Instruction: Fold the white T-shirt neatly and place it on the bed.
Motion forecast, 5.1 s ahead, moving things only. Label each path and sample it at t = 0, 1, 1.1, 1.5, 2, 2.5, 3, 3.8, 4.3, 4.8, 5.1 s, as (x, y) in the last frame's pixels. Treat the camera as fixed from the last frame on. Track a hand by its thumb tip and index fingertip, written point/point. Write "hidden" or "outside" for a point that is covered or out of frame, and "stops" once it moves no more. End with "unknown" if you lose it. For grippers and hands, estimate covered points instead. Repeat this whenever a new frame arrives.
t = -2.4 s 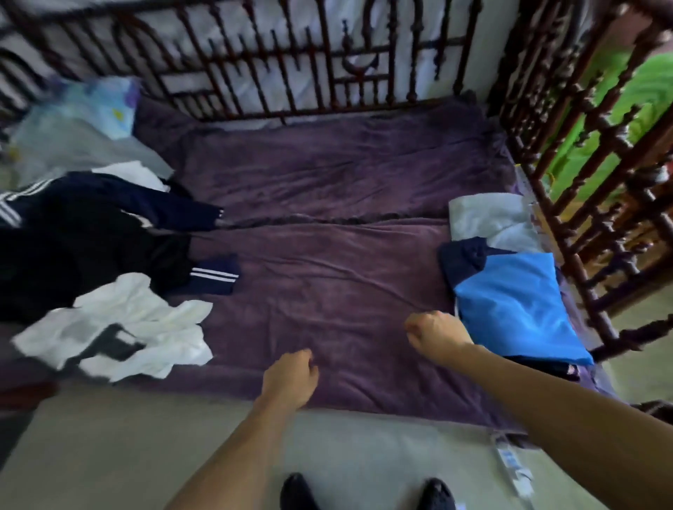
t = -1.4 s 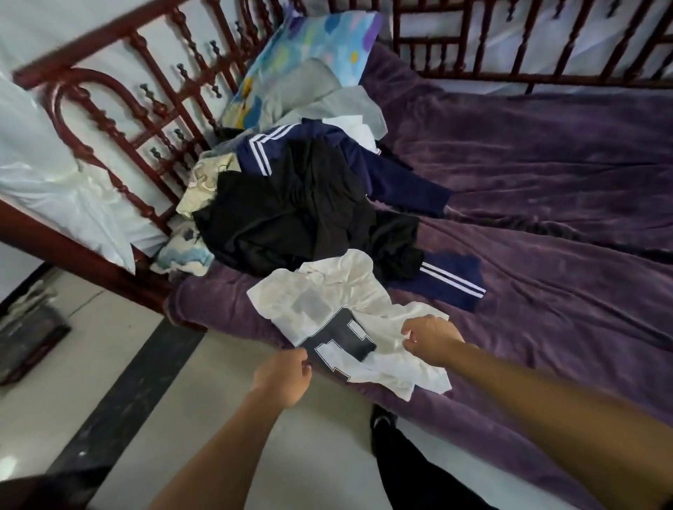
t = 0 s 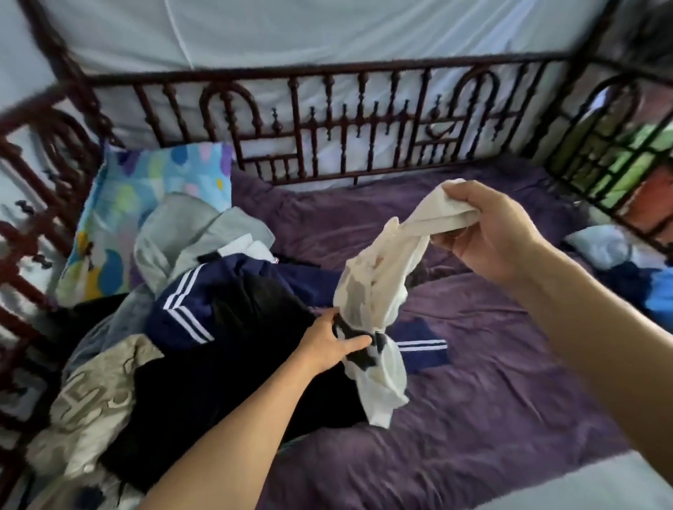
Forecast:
white printed T-shirt: (379, 289) (372, 323) (394, 316) (490, 248) (499, 333) (419, 303) (486, 320) (469, 288) (513, 335) (514, 315) (506, 320)
left hand: (369, 341)/(352, 315) (444, 244)/(439, 218) (402, 270)/(396, 245) (386, 290)/(391, 280) (501, 218)/(480, 220) (497, 148)/(489, 155) (352, 204)/(349, 200) (427, 217)/(430, 233) (561, 212)/(528, 160) (396, 137)/(395, 139) (468, 173)/(468, 179)
right hand: (443, 187)/(441, 193) (457, 249)/(465, 263) (496, 206)/(496, 231) (645, 95)/(628, 112) (625, 264)/(610, 270) (502, 271)/(502, 289) (515, 141)/(509, 146) outside outside outside (654, 307)/outside

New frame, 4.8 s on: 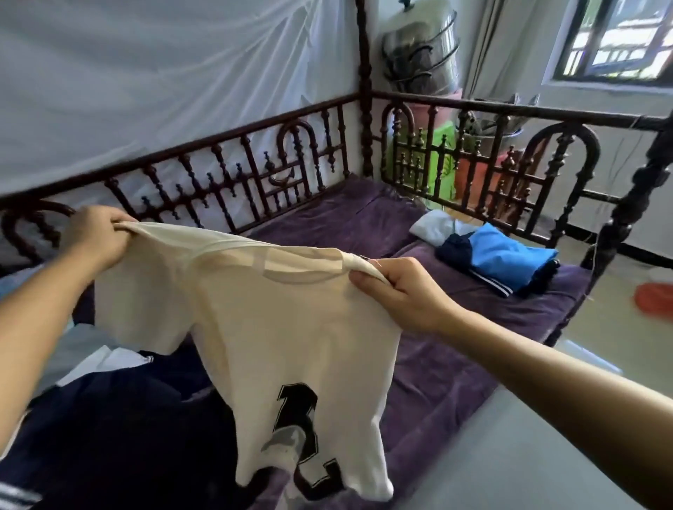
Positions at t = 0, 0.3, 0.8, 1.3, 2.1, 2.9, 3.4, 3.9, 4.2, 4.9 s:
white printed T-shirt: (289, 342) (331, 327) (402, 300) (417, 299) (399, 321) (399, 320) (403, 317) (407, 317) (414, 314) (394, 279)
left hand: (129, 232)/(134, 232) (252, 226)/(258, 230) (376, 220)/(373, 224) (386, 259)/(382, 259) (329, 319)/(322, 312) (414, 365)/(411, 365) (427, 386)/(425, 387) (429, 398)/(423, 388) (411, 399)/(409, 394) (317, 315)/(316, 314)
right hand: (351, 274)/(376, 296) (409, 283)/(424, 296) (491, 270)/(495, 280) (457, 275)/(453, 275) (394, 288)/(379, 282) (472, 324)/(466, 318) (486, 335)/(492, 339) (508, 345)/(516, 348) (508, 306)/(507, 307) (404, 231)/(398, 234)

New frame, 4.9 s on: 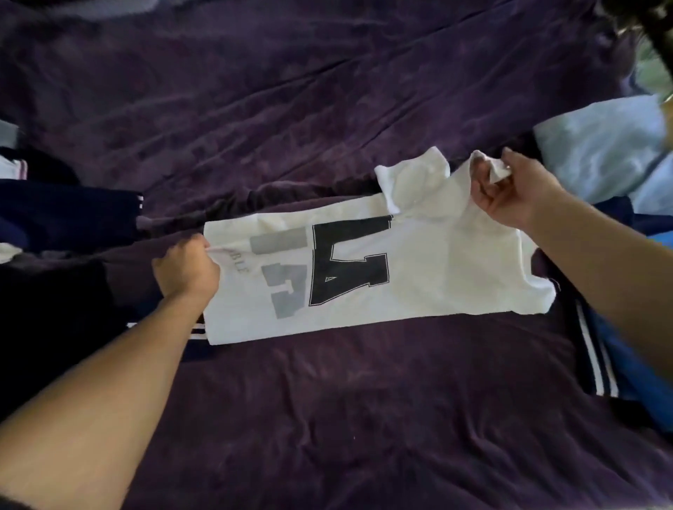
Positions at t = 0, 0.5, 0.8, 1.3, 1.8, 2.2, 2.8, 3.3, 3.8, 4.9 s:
white printed T-shirt: (384, 263) (366, 244) (369, 249) (366, 254) (365, 260) (332, 258) (321, 266) (237, 267) (236, 272) (627, 352)
left hand: (197, 257)/(204, 249) (284, 243)/(286, 228) (312, 269)/(312, 240) (314, 271)/(314, 256) (392, 266)/(395, 239) (302, 285)/(305, 272) (327, 291)/(341, 269) (178, 317)/(189, 304) (193, 274)/(185, 260) (552, 322)/(549, 298)
right hand: (499, 151)/(476, 155) (432, 162)/(448, 157) (410, 154)/(422, 161) (485, 269)/(451, 256) (483, 240)/(509, 229) (382, 248)/(387, 227) (384, 259)/(395, 253) (252, 245)/(271, 223) (293, 255)/(313, 231) (648, 325)/outside

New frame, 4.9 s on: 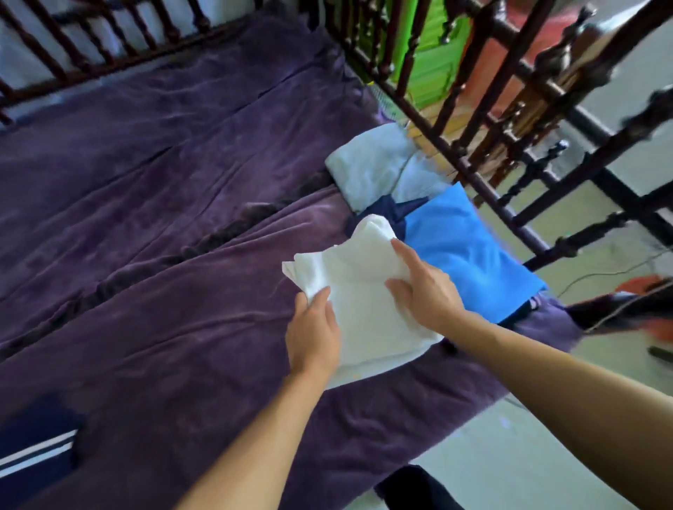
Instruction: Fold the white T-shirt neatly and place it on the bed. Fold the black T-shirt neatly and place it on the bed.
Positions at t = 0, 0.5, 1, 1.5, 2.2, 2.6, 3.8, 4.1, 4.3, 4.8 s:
white printed T-shirt: (366, 303) (508, 269) (486, 287) (400, 344) stops
left hand: (324, 301)/(326, 284) (469, 317)/(460, 299) (454, 324)/(439, 286) (397, 378)/(386, 369) outside outside outside outside unknown
right hand: (391, 278)/(396, 238) (516, 258)/(521, 225) (468, 297)/(467, 270) (463, 313)/(457, 296) outside outside outside outside outside unknown

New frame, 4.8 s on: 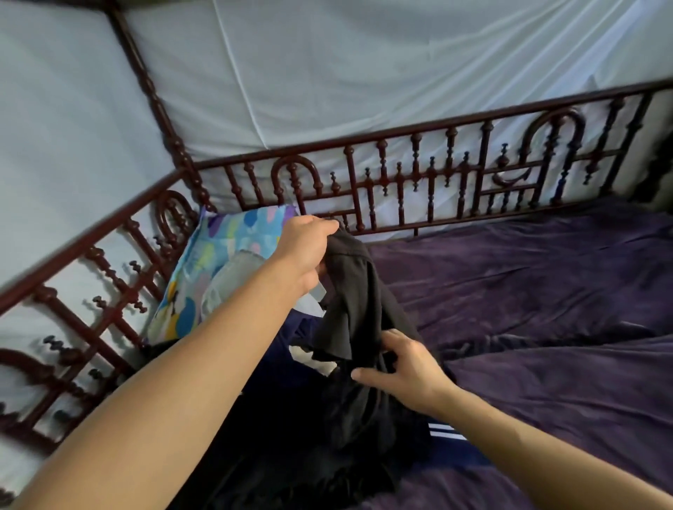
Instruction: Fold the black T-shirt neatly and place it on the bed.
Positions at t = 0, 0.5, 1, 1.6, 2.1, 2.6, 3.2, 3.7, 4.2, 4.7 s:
black T-shirt: (363, 363) (386, 342) (360, 378) (283, 367) (312, 420) (389, 435) (383, 357) (358, 381) (448, 395) (642, 446)
left hand: (336, 224)/(337, 226) (271, 254)/(272, 257) (289, 276)/(289, 282) (165, 265)/(180, 262) (299, 396)/(307, 375) (318, 325)/(317, 310) (297, 241)/(278, 209) (244, 190)/(246, 199) (422, 223)/(417, 224) (634, 297)/(624, 298)
right hand: (353, 372)/(372, 363) (400, 219)/(389, 240) (356, 283)/(370, 278) (385, 333)/(400, 326) (338, 297)/(314, 294) (542, 359)/(533, 320) (582, 215)/(606, 228) (540, 283)/(534, 294) outside outside

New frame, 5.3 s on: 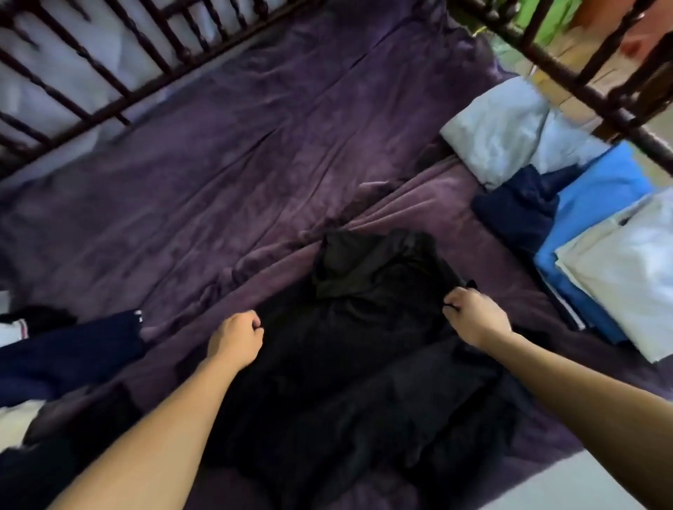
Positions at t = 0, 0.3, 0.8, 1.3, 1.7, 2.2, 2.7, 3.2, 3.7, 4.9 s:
black T-shirt: (368, 373) (355, 361) (346, 327) (341, 334) (344, 337) (342, 375) (346, 356) (375, 360) (369, 363) (343, 328)
left hand: (259, 327)/(258, 326) (219, 361)/(208, 345) (190, 313)/(193, 315) (281, 437)/(275, 442) (284, 496)/(288, 480) outside outside/(473, 482) (469, 503)/(467, 483) outside/(428, 477) (229, 407)/(231, 398)
right hand: (445, 306)/(446, 300) (347, 251)/(354, 230) (356, 169)/(360, 165) (391, 373)/(388, 368) (468, 456)/(456, 434) (556, 489)/(524, 455) (491, 359)/(493, 332) (559, 387)/(528, 354) (550, 374)/(535, 363) (423, 239)/(423, 237)

